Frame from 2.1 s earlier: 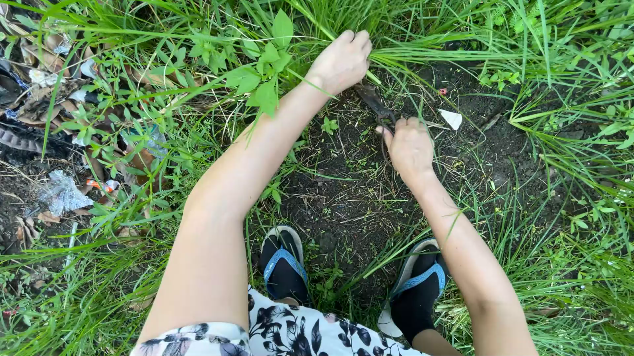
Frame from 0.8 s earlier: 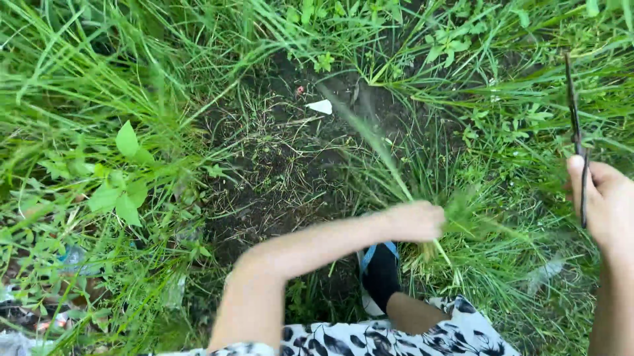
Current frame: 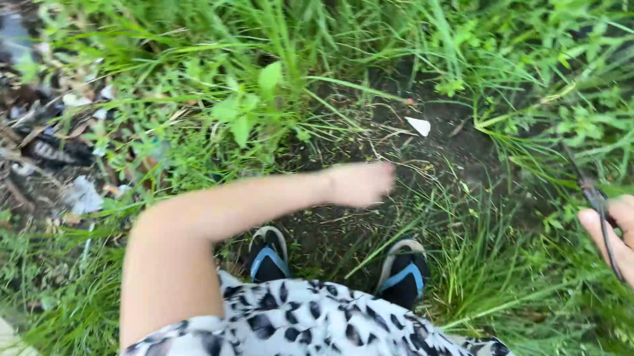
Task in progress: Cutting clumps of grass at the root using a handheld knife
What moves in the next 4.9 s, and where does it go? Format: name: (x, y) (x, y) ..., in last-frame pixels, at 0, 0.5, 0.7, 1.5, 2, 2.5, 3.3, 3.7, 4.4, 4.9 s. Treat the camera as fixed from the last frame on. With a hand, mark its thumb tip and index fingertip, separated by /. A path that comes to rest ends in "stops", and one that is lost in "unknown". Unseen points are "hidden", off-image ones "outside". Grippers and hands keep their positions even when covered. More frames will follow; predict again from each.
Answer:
dark metal shears: (591, 193) (383, 151) (372, 154) (361, 151) (364, 149) (355, 146) (365, 148) (364, 152) (350, 155) (347, 152)
grass clump with broad-leaved weed: (256, 99) (256, 99) (256, 99) (256, 99) (256, 99) (256, 99) (256, 99) (259, 60) stops
left hand: (376, 195)/(367, 196) (324, 117)/(325, 115) (323, 117)/(324, 118) (326, 114)/(323, 115) (325, 114)/(322, 115) (325, 113)/(323, 115) (315, 125)/(325, 120) (319, 114)/(324, 114) (320, 108)/(320, 109) (320, 104)/(320, 107)
right hand: (585, 215)/(597, 231) (387, 178)/(410, 170) (369, 177)/(393, 169) (367, 168)/(384, 161) (371, 165)/(387, 158) (361, 161)/(378, 154) (367, 164)/(386, 159) (365, 170)/(383, 168) (346, 168)/(366, 167) (347, 166)/(363, 171)

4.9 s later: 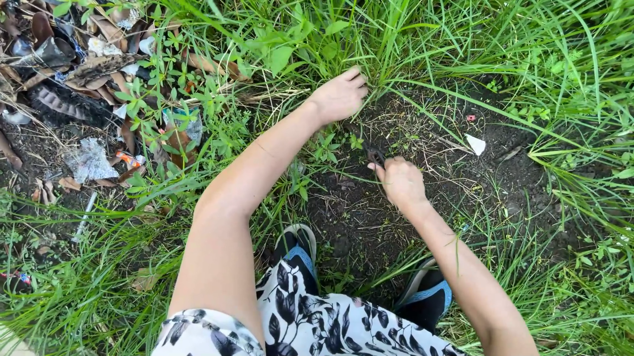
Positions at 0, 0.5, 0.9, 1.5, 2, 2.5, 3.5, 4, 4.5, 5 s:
dark metal shears: (374, 154) (373, 158) (368, 154) (383, 161) (378, 153) (376, 156) (387, 151) (383, 146) (378, 137) (395, 157)
right hand: (373, 169)/(387, 176) (365, 168)/(389, 172) (361, 165)/(377, 173) (382, 175)/(399, 183) (372, 165)/(394, 170) (369, 164)/(388, 169) (382, 164)/(404, 169) (375, 161)/(403, 163) (377, 151)/(397, 157) (390, 167)/(413, 173)

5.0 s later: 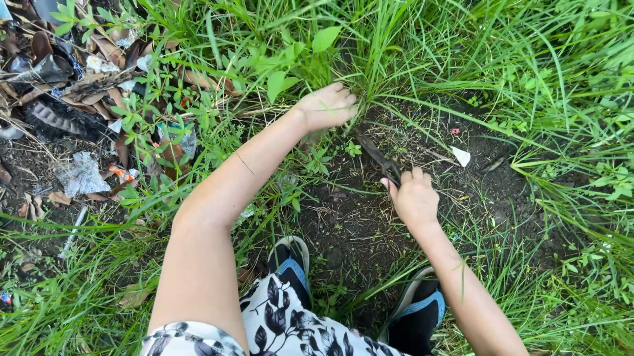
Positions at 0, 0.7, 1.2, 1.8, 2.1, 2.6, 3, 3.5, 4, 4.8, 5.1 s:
dark metal shears: (385, 165) (379, 148) (380, 147) (381, 142) (381, 138) (390, 150) (378, 141) (372, 131) (392, 143) (377, 127) (386, 135)
grass clump with broad-leaved weed: (315, 67) (325, 64) (336, 53) (332, 45) (332, 44) (332, 39) (326, 40) (321, 35) (317, 30) (321, 21) (319, 21)
left hand: (342, 113)/(347, 109) (349, 107)/(358, 103) (352, 101)/(352, 99) (356, 89)/(354, 87) (355, 89)/(355, 85) (355, 84)/(356, 80) (350, 85)/(352, 78) (347, 78)/(348, 76) (345, 73)/(348, 71) (343, 63)/(346, 61) (343, 64)/(348, 60)
right hand: (380, 175)/(402, 181) (375, 165)/(400, 163) (379, 165)/(397, 167) (377, 159)/(402, 159) (378, 156)/(399, 158) (389, 167)/(410, 167) (371, 160)/(397, 158) (370, 149)/(392, 149) (390, 161)/(412, 162) (374, 143)/(397, 147) (385, 150)/(407, 161)

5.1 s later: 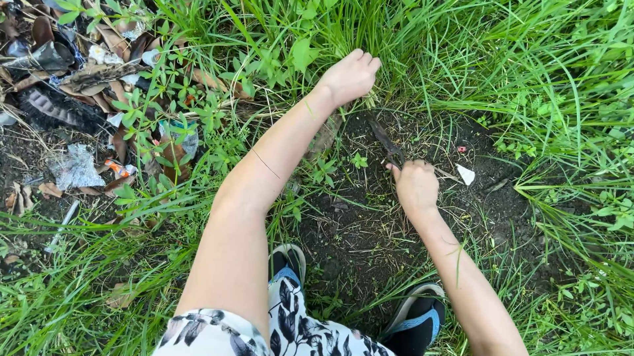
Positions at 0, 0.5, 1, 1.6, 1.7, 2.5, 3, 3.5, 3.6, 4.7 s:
dark metal shears: (391, 150) (384, 147) (377, 137) (388, 157) (396, 166) (588, 311) outside (610, 289) (595, 277) (386, 150)
grass clump with broad-leaved weed: (341, 38) (343, 38) (342, 38) (351, 36) (353, 36) (476, 90) outside outside outside hidden
left hand: (355, 80)/(360, 76) (356, 80)/(363, 73) (360, 76)/(362, 74) (369, 69)/(371, 70) (370, 72)/(373, 72) (430, 135)/(438, 135) (470, 315)/(471, 312) outside (461, 323)/outside (344, 100)/(343, 102)
right hand: (390, 165)/(410, 177) (375, 159)/(405, 162) (374, 150)/(394, 157) (383, 167)/(404, 175) (394, 179)/(418, 187) (579, 319)/outside outside unknown

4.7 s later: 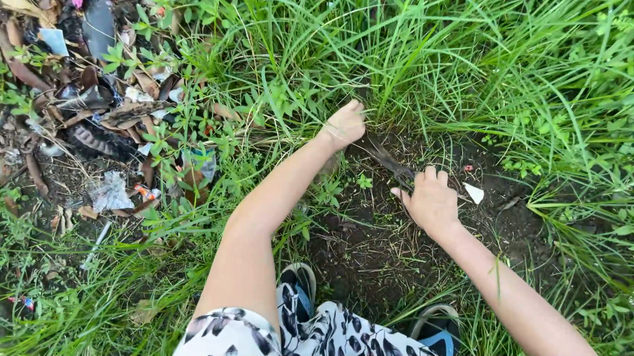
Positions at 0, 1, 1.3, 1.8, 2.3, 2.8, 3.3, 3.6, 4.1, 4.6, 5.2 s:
dark metal shears: (398, 170) (410, 175) (410, 164) (404, 159) (416, 164) (407, 152) (401, 149) (404, 150) (407, 150) (403, 144) (407, 156)
clump of long grass: (381, 84) (381, 84) (388, 81) (394, 72) (392, 64) (392, 62) (390, 64) (389, 65) (388, 66) (387, 65) (385, 61)
left hand: (356, 126)/(355, 127) (360, 135)/(371, 133) (374, 118)/(377, 118) (380, 110)/(380, 113) (384, 100)/(385, 100) (378, 102)/(380, 104) (382, 104)/(380, 105) (384, 103)/(380, 106) (382, 105)/(380, 108) (380, 104)/(381, 104) (384, 90)/(385, 93)
right hand: (395, 190)/(422, 186) (408, 193)/(431, 191) (405, 182)/(429, 182) (403, 175)/(424, 177) (411, 179)/(434, 179) (397, 169)/(427, 165) (400, 164)/(420, 174) (401, 163)/(418, 177) (401, 162)/(428, 165) (399, 157)/(422, 165) (400, 171)/(432, 171)

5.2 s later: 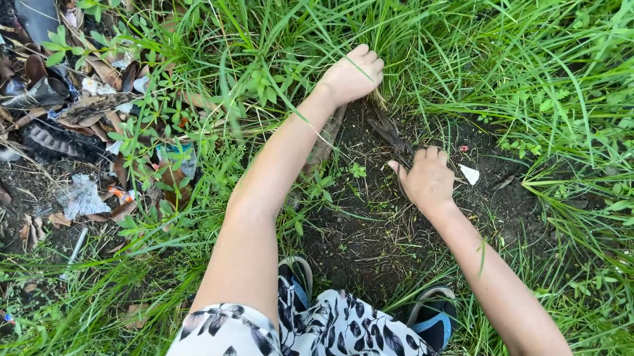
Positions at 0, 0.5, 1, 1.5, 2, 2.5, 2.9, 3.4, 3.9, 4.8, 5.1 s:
dark metal shears: (396, 143) (390, 126) (398, 131) (390, 126) (389, 124) (423, 169) (494, 228) outside outside (428, 183) (428, 183)
clump of long grass: (369, 42) (366, 37) (364, 37) (360, 38) (360, 37) (356, 34) (342, 37) (488, 202) (510, 344) hidden hidden
left hand: (369, 74)/(371, 77) (367, 73)/(365, 77) (368, 73)/(371, 66) (366, 80)/(366, 68) (368, 70)/(363, 66) (369, 65)/(365, 61) (357, 62)/(360, 63) (461, 235)/(456, 239) outside (391, 157)/(392, 151) (390, 151)/(390, 145)
right hand: (389, 160)/(422, 158) (385, 140)/(412, 140) (396, 144)/(416, 152) (377, 146)/(415, 139) (387, 137)/(405, 144) (420, 181)/(446, 183) (496, 241)/(511, 248) outside outside/(633, 313) (436, 213)/(455, 208) (433, 208)/(450, 196)

